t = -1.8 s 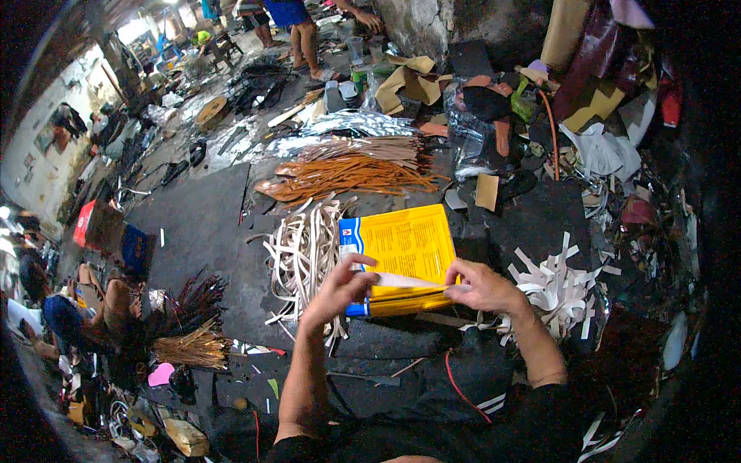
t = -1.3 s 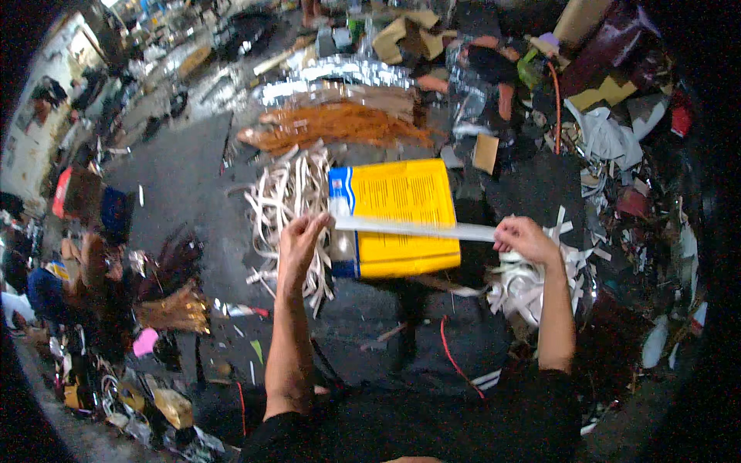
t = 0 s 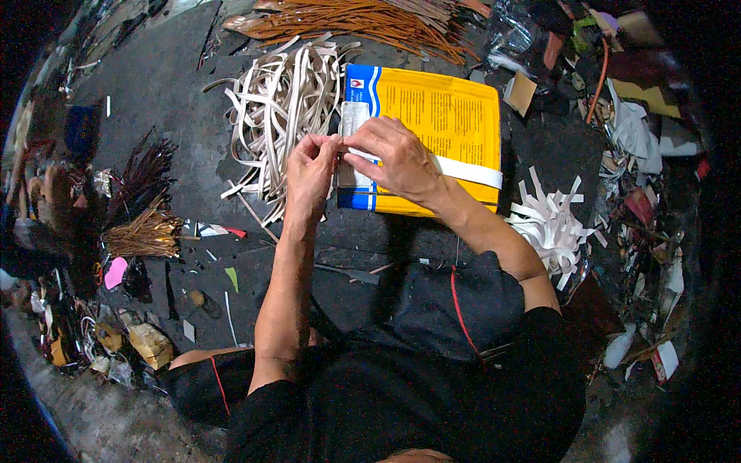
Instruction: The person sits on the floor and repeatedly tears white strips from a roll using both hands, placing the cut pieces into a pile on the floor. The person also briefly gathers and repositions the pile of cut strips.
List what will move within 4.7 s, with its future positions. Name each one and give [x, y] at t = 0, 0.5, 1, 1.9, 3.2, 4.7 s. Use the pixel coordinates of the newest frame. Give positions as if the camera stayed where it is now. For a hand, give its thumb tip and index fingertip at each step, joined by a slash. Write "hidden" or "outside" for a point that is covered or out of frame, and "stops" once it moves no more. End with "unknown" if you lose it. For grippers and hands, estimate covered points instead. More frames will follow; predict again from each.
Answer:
white strip: [441, 167] [443, 166] [444, 165] [380, 153] [346, 146] [323, 152]
left hand: [337, 137]/[338, 146] [336, 140]/[338, 146] [332, 141]/[339, 146] [282, 146]/[296, 149] [334, 139]/[338, 152] [309, 150]/[312, 156]

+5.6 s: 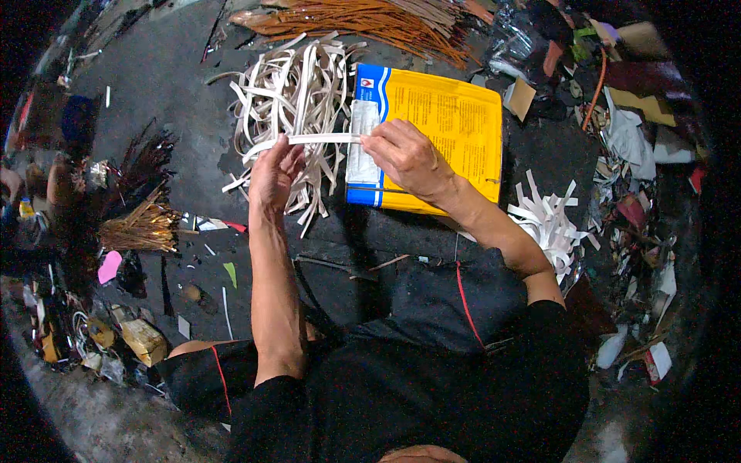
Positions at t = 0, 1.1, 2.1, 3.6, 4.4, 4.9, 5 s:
white strip: hidden [498, 239] [426, 150] [439, 161] [448, 163] [446, 157] [444, 156]
left hand: [281, 135]/[288, 139] [486, 245]/[504, 211] [352, 144]/[353, 157] [339, 136]/[343, 144] [336, 136]/[340, 143] [309, 145]/[315, 149] [299, 149]/[307, 149]
right hand: [373, 152]/[373, 146] [504, 241]/[501, 233] [514, 156]/[520, 141] [359, 151]/[359, 138] stops

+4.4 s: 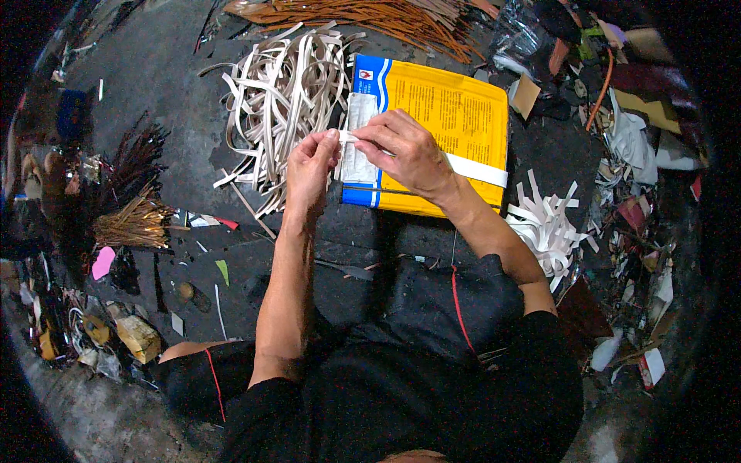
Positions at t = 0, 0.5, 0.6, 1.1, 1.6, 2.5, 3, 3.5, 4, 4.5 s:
white strip: [453, 164] [451, 158] [448, 157] [445, 156] [381, 137] [352, 129] [369, 124] [356, 126] [358, 120] [390, 129]
bunch of wide white strips: [545, 228] [545, 228] [545, 228] [545, 228] [545, 228] [523, 244] [369, 268] stops
bent white strip: hidden hidden hidden hidden hidden hidden [564, 226] [534, 221] hidden hidden
left hand: [334, 132]/[339, 140] [306, 140]/[312, 145] [296, 144]/[304, 144] [322, 137]/[324, 142] [258, 127]/[272, 127] [258, 123]/[264, 123] [256, 106]/[266, 105] [251, 112]/[260, 111] [258, 109]/[267, 108] [268, 107]/[279, 108]
right hand: [364, 147]/[362, 135] [363, 148]/[364, 138] [360, 148]/[362, 138] [361, 147]/[360, 136] [481, 130]/[490, 115] [527, 249]/[537, 232] [416, 291]/[393, 250] [520, 220]/[524, 218] [434, 254]/[434, 241] [484, 278]/[505, 276]

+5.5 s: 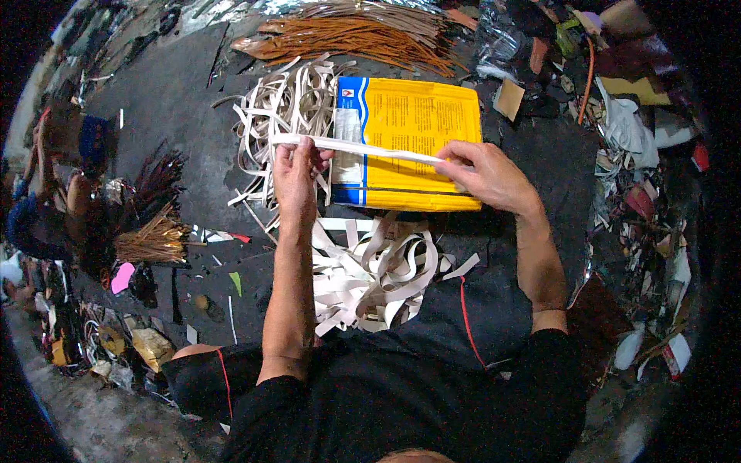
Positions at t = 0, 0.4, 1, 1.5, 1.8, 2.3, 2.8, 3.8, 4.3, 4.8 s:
white strip: [365, 149] [348, 150] [344, 148] [342, 149] [338, 150] [336, 149] [321, 148] [303, 154] [294, 153] [291, 148]
left hand: [299, 137]/[305, 141] [281, 141]/[289, 143] [323, 141]/[329, 149] [325, 147]/[329, 157] [304, 146]/[317, 150] [327, 147]/[331, 159] [320, 141]/[334, 151] [319, 149]/[324, 160] [309, 151]/[313, 162] [281, 147]/[295, 152]
right hand: [441, 172]/[447, 165] [364, 154]/[371, 146] [355, 155]/[357, 148] [352, 157]/[351, 146] [350, 157]/[348, 145] [350, 156]/[350, 146] stops

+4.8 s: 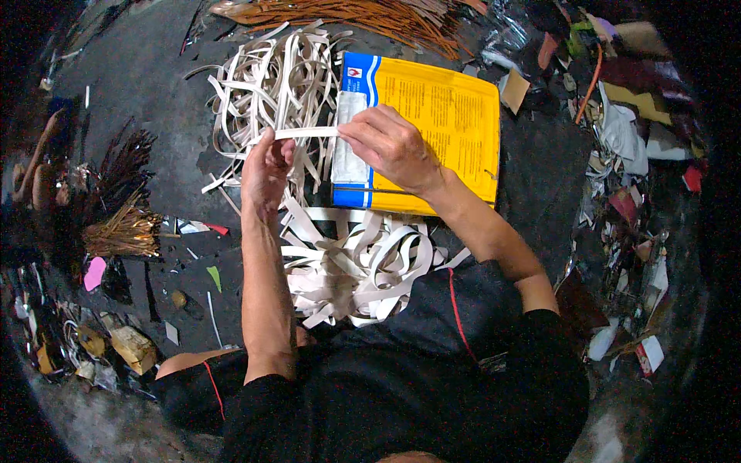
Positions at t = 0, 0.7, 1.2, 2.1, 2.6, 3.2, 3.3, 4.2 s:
white strip: [280, 134] [282, 136] [277, 105] hidden hidden hidden hidden hidden
white strip: hidden hidden hidden [465, 210] [447, 176] [454, 162] [453, 164] [441, 161]
left hand: [267, 130]/[282, 136] [323, 129]/[326, 130] [270, 51]/[273, 43] [443, 232]/[436, 224] [341, 180]/[325, 183] [333, 138]/[330, 137] stops
right hand: [358, 145]/[356, 136] [356, 167]/[357, 130] [348, 252]/[353, 237] [471, 234]/[469, 194] [531, 182]/[530, 183] [362, 145]/[359, 130] [361, 143]/[358, 131] [353, 149]/[359, 140]

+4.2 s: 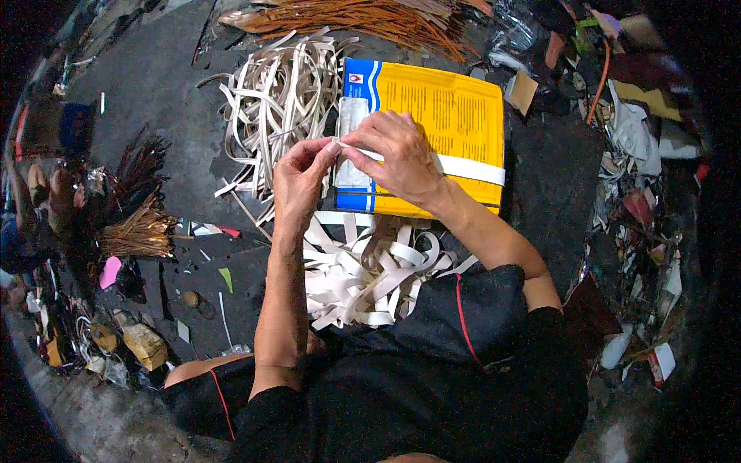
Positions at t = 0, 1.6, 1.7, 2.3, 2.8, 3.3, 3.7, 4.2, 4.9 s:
white strip: [442, 163] [446, 167] [446, 167] [345, 145] [338, 143] [321, 143] [305, 145] [291, 146] [287, 140]
left hand: [335, 145]/[335, 143] [322, 144]/[326, 152] [319, 144]/[323, 152] [329, 141]/[336, 155] [308, 135]/[324, 140] [312, 139]/[316, 149] [301, 144]/[304, 154] [288, 145]/[292, 156] [332, 137]/[338, 151]

